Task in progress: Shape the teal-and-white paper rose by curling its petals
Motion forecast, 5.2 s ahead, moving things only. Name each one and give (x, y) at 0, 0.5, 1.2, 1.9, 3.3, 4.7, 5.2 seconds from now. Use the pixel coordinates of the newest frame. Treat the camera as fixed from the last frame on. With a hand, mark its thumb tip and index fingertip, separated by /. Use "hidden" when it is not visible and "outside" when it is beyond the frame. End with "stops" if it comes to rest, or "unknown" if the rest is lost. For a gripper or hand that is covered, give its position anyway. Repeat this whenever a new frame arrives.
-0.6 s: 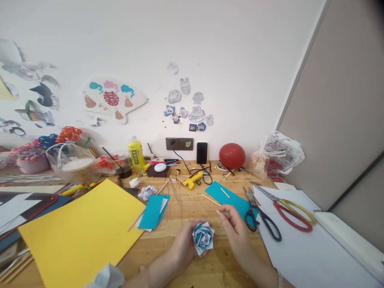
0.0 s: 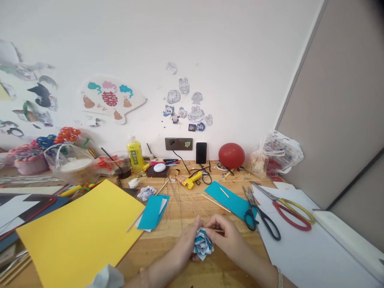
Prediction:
short wooden curling stick: (215, 230) (215, 232) (207, 232) (218, 218) (213, 233) stops
left hand: (202, 216)/(207, 236) (204, 218)/(207, 238) (203, 222)/(207, 237) (205, 228)/(210, 235) (205, 217)/(207, 240) (207, 225)/(206, 239) (206, 229)/(206, 244)
right hand: (205, 230)/(209, 234) (206, 232)/(209, 236) (207, 228)/(208, 239) (217, 213)/(217, 222) (205, 232)/(205, 238) (206, 229)/(208, 242) (204, 230)/(206, 242)

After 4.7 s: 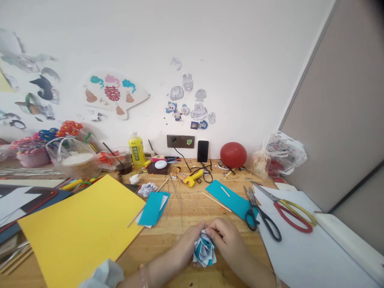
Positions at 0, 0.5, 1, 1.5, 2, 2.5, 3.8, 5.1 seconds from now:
teal-and-white paper rose: (205, 249) (204, 249) (202, 253) (202, 237) (201, 241) (203, 242) (200, 231) (206, 232)
short wooden curling stick: (214, 231) (216, 233) (215, 236) (218, 224) (214, 232) (210, 230) (219, 215) (217, 224)
left hand: (208, 223)/(206, 237) (207, 228)/(207, 242) (209, 230)/(207, 243) (203, 220)/(208, 227) (205, 224)/(207, 229) (205, 221)/(209, 230) (199, 210)/(205, 222) (202, 217)/(211, 221)
right hand: (207, 227)/(209, 240) (205, 229)/(206, 240) (205, 231)/(207, 243) (212, 222)/(209, 223) (207, 232)/(204, 237) (209, 231)/(208, 239) (219, 212)/(218, 216) (210, 223)/(211, 221)

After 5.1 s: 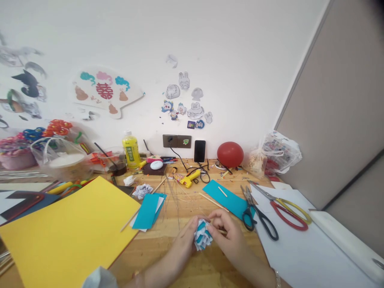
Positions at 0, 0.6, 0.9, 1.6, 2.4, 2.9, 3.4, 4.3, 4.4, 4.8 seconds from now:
teal-and-white paper rose: (203, 234) (204, 235) (201, 232) (203, 242) (204, 243) (204, 244) (204, 222) (205, 226) stops
short wooden curling stick: (215, 226) (212, 223) (218, 212) (213, 235) (214, 234) (208, 234) (222, 218) (220, 221) stops
left hand: (199, 218)/(208, 223) (198, 221)/(208, 222) (198, 212)/(207, 226) (206, 222)/(206, 233) (208, 222)/(206, 234) (207, 223)/(206, 236) (199, 216)/(204, 210) (202, 222)/(202, 212) (203, 221)/(202, 213) (203, 224)/(203, 215)
right hand: (207, 225)/(208, 222) (206, 223)/(208, 224) (217, 211)/(217, 213) (206, 235)/(209, 240) (207, 233)/(211, 241) (205, 233)/(209, 241) (216, 217)/(214, 220) (215, 220)/(213, 225) stops

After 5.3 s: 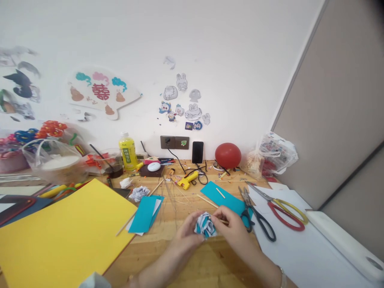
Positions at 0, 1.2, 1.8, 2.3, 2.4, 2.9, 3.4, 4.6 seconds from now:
teal-and-white paper rose: (206, 226) (201, 235) (201, 237) (200, 238) (201, 237) (201, 237) (201, 239) (196, 237)
short wooden curling stick: (221, 221) (215, 225) (216, 226) (214, 227) (213, 228) (214, 229) (215, 227) (216, 230)
left hand: (205, 237)/(205, 214) (206, 242)/(205, 226) (209, 242)/(206, 226) (206, 241)/(206, 223) (205, 241)/(206, 223) (206, 241)/(205, 222) (202, 241)/(205, 224) (201, 242)/(193, 220)
right hand: (211, 217)/(214, 223) (207, 223)/(211, 228) (209, 225)/(210, 229) (209, 228)/(207, 233) (209, 227)/(208, 234) (208, 229)/(207, 236) (208, 224)/(207, 233) (212, 230)/(205, 229)

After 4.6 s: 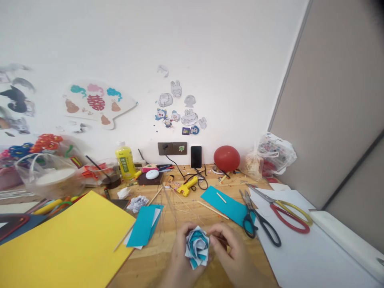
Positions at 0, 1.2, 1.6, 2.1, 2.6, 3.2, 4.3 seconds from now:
teal-and-white paper rose: (197, 247) (203, 251) (203, 253) (204, 252) (204, 249) (204, 251) (206, 256)
short wooden curling stick: (218, 238) (215, 238) (213, 237) (212, 239) (210, 235) (217, 239) (215, 232)
left hand: (203, 253)/(194, 229) (204, 254)/(204, 233) (201, 254)/(206, 235) (201, 256)/(205, 234) (198, 255)/(205, 233) (200, 259)/(205, 235) (203, 261)/(206, 240)
right hand: (214, 239)/(207, 238) (208, 238)/(208, 243) (208, 238)/(209, 245) (208, 240)/(208, 250) (211, 237)/(209, 245) (206, 237)/(210, 242) (213, 222)/(220, 237)

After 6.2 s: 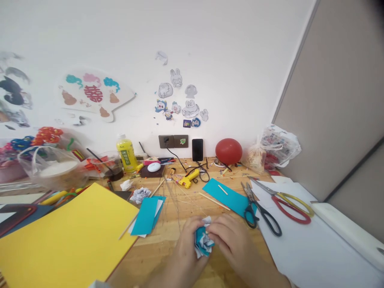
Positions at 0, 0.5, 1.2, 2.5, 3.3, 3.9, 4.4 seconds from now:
short wooden curling stick: (209, 234) (209, 229) (210, 228) (213, 225) (216, 230) (212, 233) (207, 232)
right hand: (210, 232)/(207, 239) (211, 238)/(206, 239) (211, 228)/(210, 237) (209, 226)/(214, 234) (215, 230)/(211, 234) (210, 231)/(208, 239) (211, 240)/(206, 243)

